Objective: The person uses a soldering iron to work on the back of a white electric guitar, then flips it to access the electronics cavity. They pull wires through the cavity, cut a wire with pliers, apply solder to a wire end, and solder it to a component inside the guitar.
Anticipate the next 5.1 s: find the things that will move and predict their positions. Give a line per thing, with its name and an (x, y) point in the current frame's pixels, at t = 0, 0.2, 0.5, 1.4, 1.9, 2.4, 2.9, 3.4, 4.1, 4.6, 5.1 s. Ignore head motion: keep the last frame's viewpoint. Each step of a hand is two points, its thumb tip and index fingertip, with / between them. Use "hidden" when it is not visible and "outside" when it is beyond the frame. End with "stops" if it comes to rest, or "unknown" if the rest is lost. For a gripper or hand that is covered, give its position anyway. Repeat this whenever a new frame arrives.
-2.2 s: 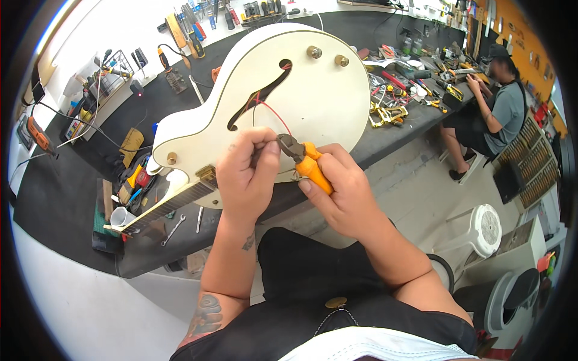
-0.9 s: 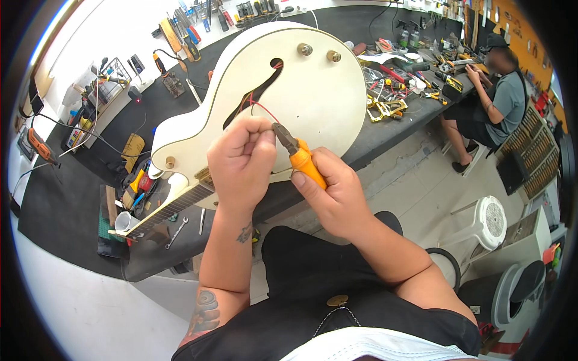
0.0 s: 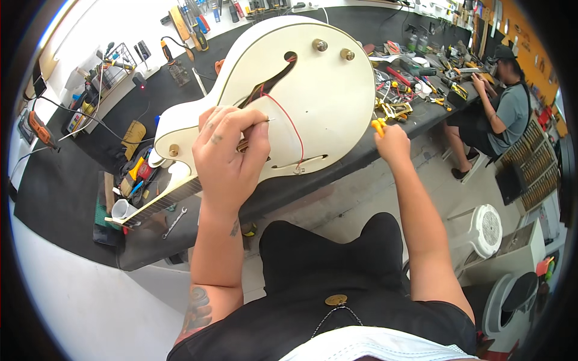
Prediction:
orange-handled cutting pliers: (378, 127) (370, 135) (375, 141) (375, 141) (375, 141) (375, 141) (375, 141) (375, 141) (375, 141) (375, 141) hidden
black guitar wire: (256, 105) (278, 124) (247, 111) (252, 111) (263, 115) (254, 105) (256, 106) (257, 104) (296, 135) (250, 77) (250, 77)
left hand: (261, 122)/(261, 118) (271, 126)/(270, 123) (282, 139)/(284, 136) (289, 150)/(288, 148) (292, 151)/(291, 148) (291, 147)/(291, 144) (293, 147)/(292, 145) (293, 147)/(292, 144) (276, 147)/(276, 128) (165, 71)/(173, 65) (152, 100)/(156, 90)
right hand: (379, 134)/(385, 134) (365, 136)/(372, 132) (384, 119)/(389, 117) (318, 149)/(321, 140) (303, 148)/(308, 143) (315, 151)/(321, 138) (302, 151)/(305, 150) (308, 149)/(315, 140) (310, 148)/(312, 151) (324, 217)/(326, 205) (287, 124)/(268, 109)

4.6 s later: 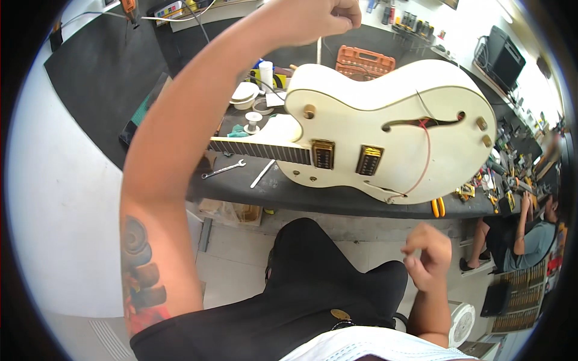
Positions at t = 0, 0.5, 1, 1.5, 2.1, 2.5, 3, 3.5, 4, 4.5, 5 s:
black guitar wire: (423, 104) (423, 104) (381, 125) (360, 131) (413, 148) (409, 165) (416, 169) (430, 163) (418, 169) (431, 141) (411, 175)
green flux tub: hidden hidden (275, 122) (274, 124) (268, 131) (373, 170) (379, 169) (257, 115) (345, 172) (381, 177) (366, 166)
left hand: (347, 30)/(351, 29) (296, 42)/(305, 36) (253, 121)/(256, 110) (277, 120)/(281, 114) (282, 147)/(274, 96) (375, 190)/(363, 124) (380, 190)/(370, 123) (266, 123)/(228, 80) (340, 187)/(334, 138) (372, 188)/(382, 147) (356, 181)/(357, 131)
right hand: (406, 256)/(410, 246) (421, 162)/(424, 143) (401, 131)/(401, 120) (377, 143)/(379, 137) (413, 151)/(421, 143) (399, 168)/(407, 163) (408, 171)/(415, 163) (433, 165)/(437, 162) (421, 173)/(428, 173) (397, 184)/(404, 180) (413, 181)/(421, 178)

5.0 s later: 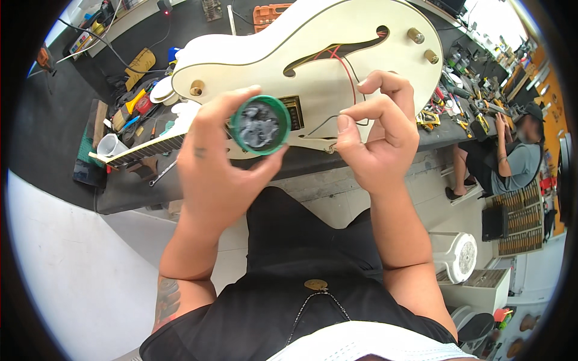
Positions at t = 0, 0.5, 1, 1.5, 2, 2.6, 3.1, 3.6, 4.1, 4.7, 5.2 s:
black guitar wire: (332, 117) (368, 88) (371, 95) (383, 90) (386, 88) (379, 84) (378, 78) (379, 81) (367, 88) (341, 105) (341, 105)
green flux tub: (260, 125) (129, 102) (143, 121) (154, 134) stops
white spool of solder wire: (178, 115) (178, 115) (178, 115) (178, 115) (180, 106) (193, 201) (179, 207) (176, 174) stops
left hand: (269, 143)/(237, 90) (139, 103)/(119, 90) (157, 139)/(156, 127) (162, 118)/(166, 113) (180, 103)/(182, 91) (189, 208)/(185, 184) (177, 207)/(172, 204) (170, 159)/(161, 176) (216, 209)/(216, 203) (218, 193)/(223, 186) (228, 186)/(233, 178)
right hand: (339, 124)/(347, 118) (358, 143)/(362, 133) (366, 152)/(364, 145) (381, 147)/(380, 141) (381, 144)/(379, 133) (378, 139)/(376, 130) (370, 133)/(367, 125) (372, 135)/(368, 127) (357, 144)/(351, 133) (372, 147)/(371, 124) outside

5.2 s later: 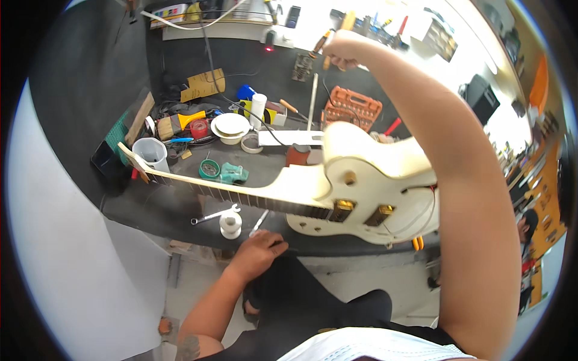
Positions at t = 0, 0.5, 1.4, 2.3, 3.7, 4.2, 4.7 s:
orange and black soldering iron: (319, 47) (308, 48) (453, 146) (369, 224) (361, 228) stops
left hand: (275, 252)/(283, 246) (267, 258)/(272, 251) (265, 241)/(267, 239) (269, 249)/(273, 247) unknown
right hand: (321, 54)/(327, 58) (301, 42)/(307, 48) (491, 125)/(472, 114) (405, 212)/(397, 194) (398, 216)/(390, 196) stops

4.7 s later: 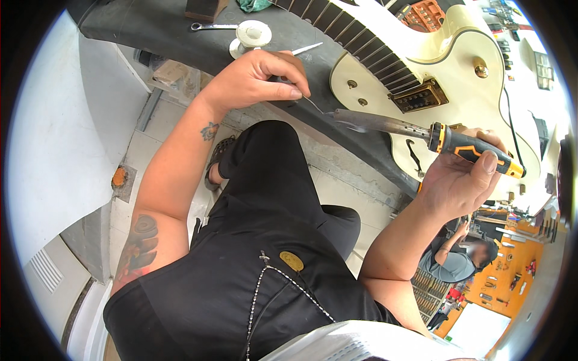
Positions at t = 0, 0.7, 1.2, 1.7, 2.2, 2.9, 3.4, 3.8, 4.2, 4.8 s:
black guitar wire: hidden hidden hidden hidden hidden (453, 138) (457, 172) (461, 168) (460, 164) (458, 164)
orange and black soldering iron: (437, 137) (437, 137) (468, 150) (501, 206) (510, 189) (467, 97) (499, 82) (523, 110) (513, 102) (513, 106)
left hand: (298, 98)/(304, 96) (298, 98)/(305, 96) (292, 87)/(304, 80) (496, 147)/(516, 102) (501, 188)/(530, 151) (504, 74)/(505, 51) (535, 70)/(534, 59) (551, 109)/(549, 105) (541, 105)/(539, 98) (540, 113)/(541, 101)
right hand: (495, 159)/(485, 130) (494, 158)/(485, 130) (519, 157)/(510, 139) (534, 189)/(519, 185) (511, 213)/(512, 192) (445, 170)/(439, 166) (453, 199)/(454, 201) (456, 202)/(455, 199) (455, 200)/(457, 196) (452, 197)/(456, 198)

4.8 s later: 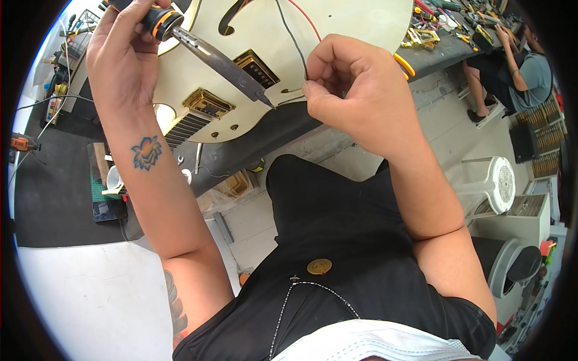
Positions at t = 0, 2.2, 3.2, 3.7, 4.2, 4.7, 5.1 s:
black guitar wire: (300, 51) hidden (291, 48) (291, 47) (300, 41) (310, 35) (321, 33)
orange and black soldering iron: (167, 25) (166, 24) (165, 23) (164, 21) (164, 21) (142, 19) (115, 12)
left hand: outside outside outside outside outside outside (92, 3)/outside

